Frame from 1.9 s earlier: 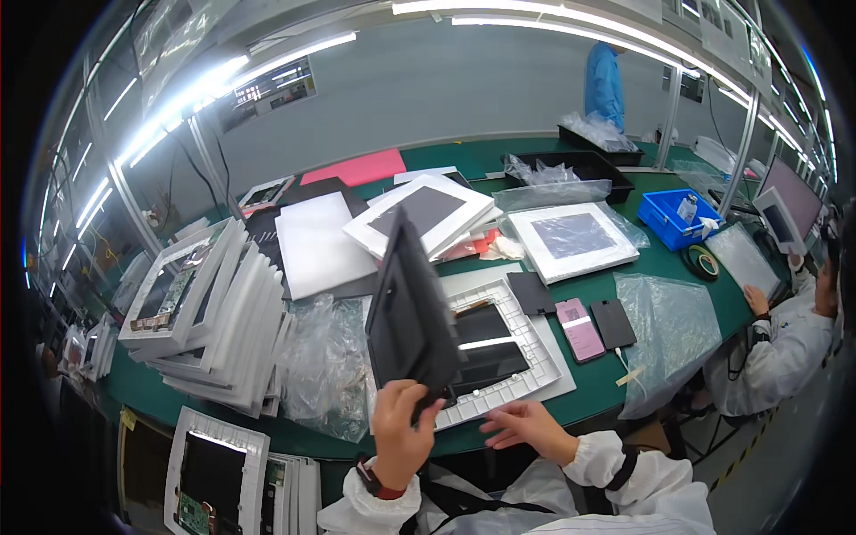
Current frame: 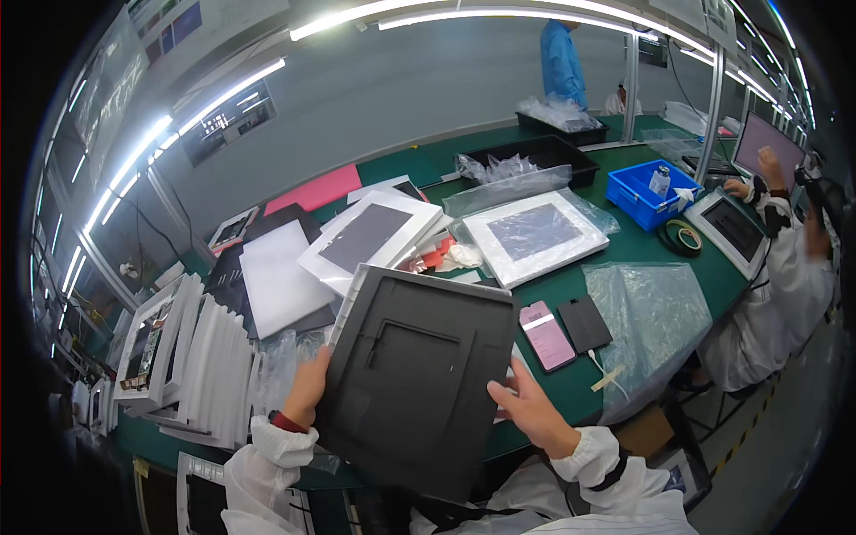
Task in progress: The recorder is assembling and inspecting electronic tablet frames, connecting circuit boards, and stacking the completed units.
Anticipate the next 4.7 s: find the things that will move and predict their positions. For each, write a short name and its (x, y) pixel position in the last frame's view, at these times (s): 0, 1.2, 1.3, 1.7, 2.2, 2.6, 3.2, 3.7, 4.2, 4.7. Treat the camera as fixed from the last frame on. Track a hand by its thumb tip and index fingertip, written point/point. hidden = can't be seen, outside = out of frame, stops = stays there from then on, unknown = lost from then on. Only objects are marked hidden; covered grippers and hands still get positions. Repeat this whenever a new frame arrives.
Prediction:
black tablet back cover: (415, 377) (418, 388) (417, 388) (414, 377) (463, 334) (508, 327) (514, 326) (538, 319) (541, 341) (538, 346)
white tablet frame with screen and circuit board: (350, 301) (337, 382) (337, 381) (329, 389) (329, 389) (329, 389) (413, 393) (411, 385) (420, 383) (426, 388)
left hand: (324, 344)/(344, 363) (361, 414)/(351, 418) (358, 412)/(350, 417) (341, 390)/(342, 394) (435, 332)/(434, 337) (372, 401)/(364, 387) (348, 417)/(342, 407) (337, 414)/(321, 393) (346, 418)/(332, 400) (355, 425)/(342, 407)
right hand: (492, 384)/(497, 359) (469, 355)/(479, 354) (467, 357)/(478, 354) (471, 353)/(482, 350) (485, 439)/(492, 373) (521, 426)/(525, 398) (530, 418)/(535, 403) (560, 405)/(568, 378) (569, 407)/(579, 370) (580, 408)/(583, 390)

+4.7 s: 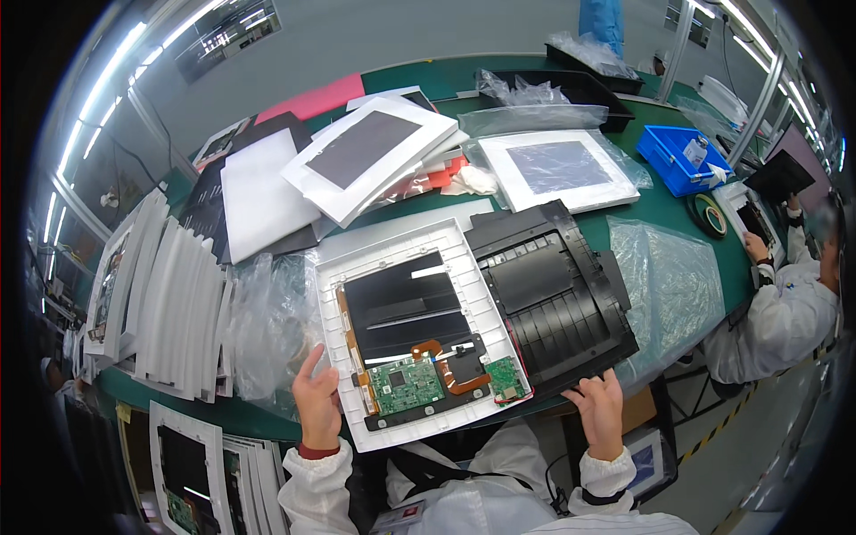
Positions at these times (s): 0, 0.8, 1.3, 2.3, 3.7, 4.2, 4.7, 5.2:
black tablet back cover: (548, 297) (544, 289) (544, 289) (544, 289) (567, 303) (567, 289) (561, 278) (553, 271)
left hand: (334, 371)/(320, 347) (359, 388)/(339, 356) (369, 399)/(346, 363) (376, 403)/(352, 362) (366, 398)/(350, 361) (357, 403)/(345, 362) (339, 386)/(330, 364) (320, 370)/(317, 354)
right hand: (587, 377)/(591, 357) (475, 368)/(470, 356) (450, 363)/(452, 361) (454, 368)/(454, 362) (629, 341)/(639, 330) (646, 312)/(641, 320) (664, 298)/(655, 301) (645, 328)/(648, 299)

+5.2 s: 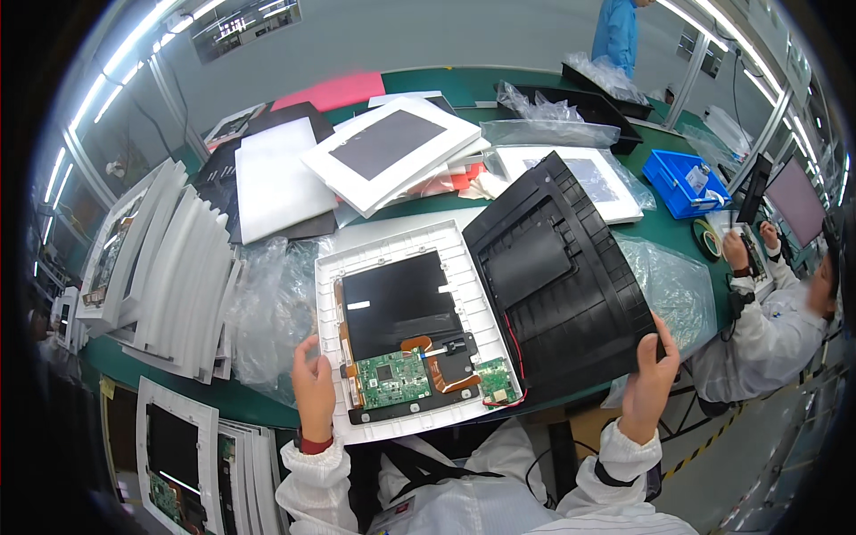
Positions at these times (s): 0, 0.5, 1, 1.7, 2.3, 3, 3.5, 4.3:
black tablet back cover: (559, 278) (538, 265) (372, 335) (387, 333) (385, 329) (387, 323) (398, 327) (382, 328)
white tablet frame with screen and circuit board: (412, 332) (387, 334) (447, 274) (445, 266) (444, 267) (378, 226) hidden hidden
small black cover plate: hidden hidden (514, 245) (514, 245) (514, 245) (514, 245) (514, 245) (422, 287)
left hand: (325, 359)/(322, 343) (303, 366)/(296, 341) (320, 368)/(323, 352) (318, 351)/(314, 336) (330, 346)/(311, 329) (322, 342)/(305, 326) (334, 348)/(313, 324) (376, 396)/(353, 353)
right hand: (645, 333)/(648, 308) (581, 333)/(605, 299) (352, 443)/(321, 420) (467, 354)/(477, 326) (470, 360)/(469, 332) (474, 361)/(474, 329) (490, 329)/(502, 288) (419, 316)/(457, 266)

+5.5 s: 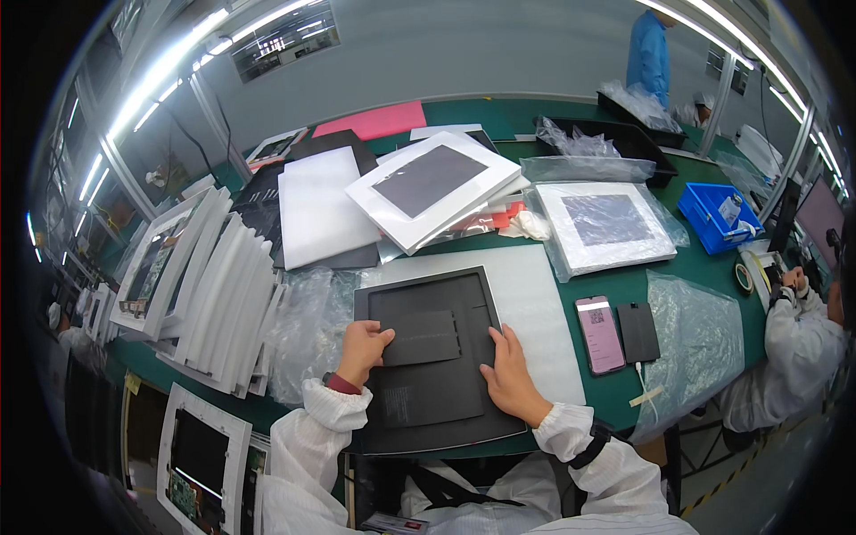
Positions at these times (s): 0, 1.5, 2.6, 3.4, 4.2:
left hand: (395, 328)/(382, 324) (414, 364)/(399, 339) (463, 440)/(455, 398) (384, 387)/(361, 379) (367, 385)/(351, 376)

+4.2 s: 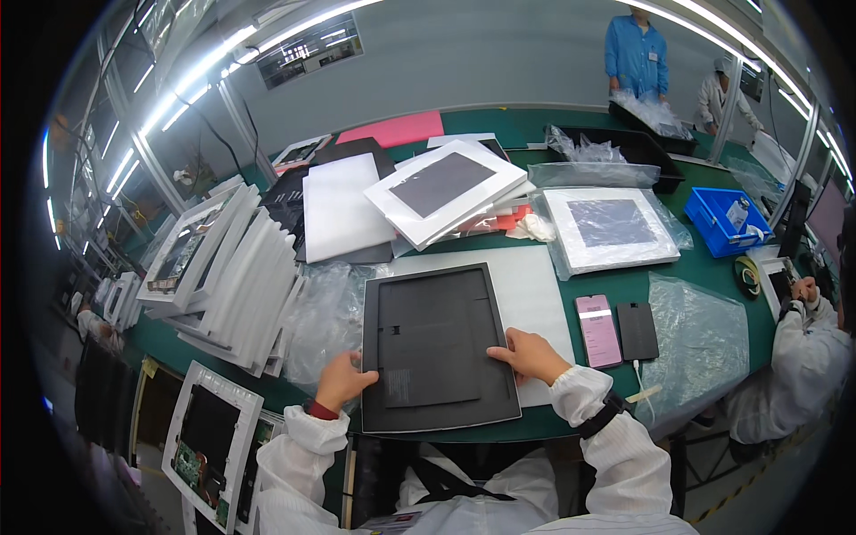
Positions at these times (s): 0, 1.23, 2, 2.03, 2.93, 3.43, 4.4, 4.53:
black tablet back cover: (436, 348) (468, 322) hidden hidden hidden hidden hidden hidden
white tablet frame with screen and circuit board: hidden (439, 333) (602, 300) (608, 301) (701, 352) (707, 348) stops
crumpled clear plastic bag: (324, 318) (345, 310) (342, 324) stops
clear protective film sheet: hidden hidden hidden hidden hidden hidden (543, 238) (605, 227)
left hand: (377, 372)/(362, 364) (279, 256)/(277, 256) (443, 404)/(441, 376) (441, 405)/(439, 377) (421, 415)/(415, 379) (427, 415)/(430, 366) (454, 260)/(472, 242) (431, 246)/(426, 212)
right hand: (492, 349)/(514, 353) (490, 407)/(480, 389) (667, 358)/(681, 335) (673, 359)/(686, 337) (732, 402)/(731, 395) (744, 362)/(760, 351) (590, 207)/(590, 204) (636, 226)/(641, 220)

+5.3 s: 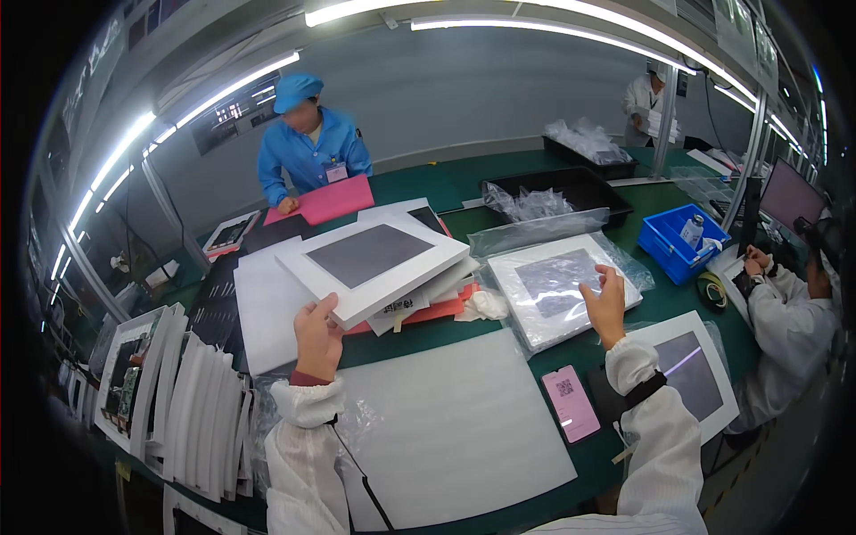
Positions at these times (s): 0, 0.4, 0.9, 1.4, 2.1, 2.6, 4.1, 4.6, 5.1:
white tablet with black back: (372, 261) (379, 299) (449, 445) (452, 456) (442, 461) (439, 458) (447, 454) (447, 450) (474, 436)
left hand: (333, 296)/(330, 293) (310, 411)/(291, 381) (338, 462)/(341, 471) (359, 441)/(358, 438) (345, 455)/(348, 439) (379, 489)/(365, 466) (390, 483)/(375, 460) (392, 486)/(380, 463) (387, 488)/(376, 455)
right hand: (584, 287)/(601, 268) (546, 286)/(503, 309) (567, 387)/(548, 367) (539, 480)/(548, 427) (468, 523)/(462, 506) (432, 509)/(425, 488) (368, 461)/(394, 461) (371, 454)/(394, 455) (547, 381)/(564, 367)

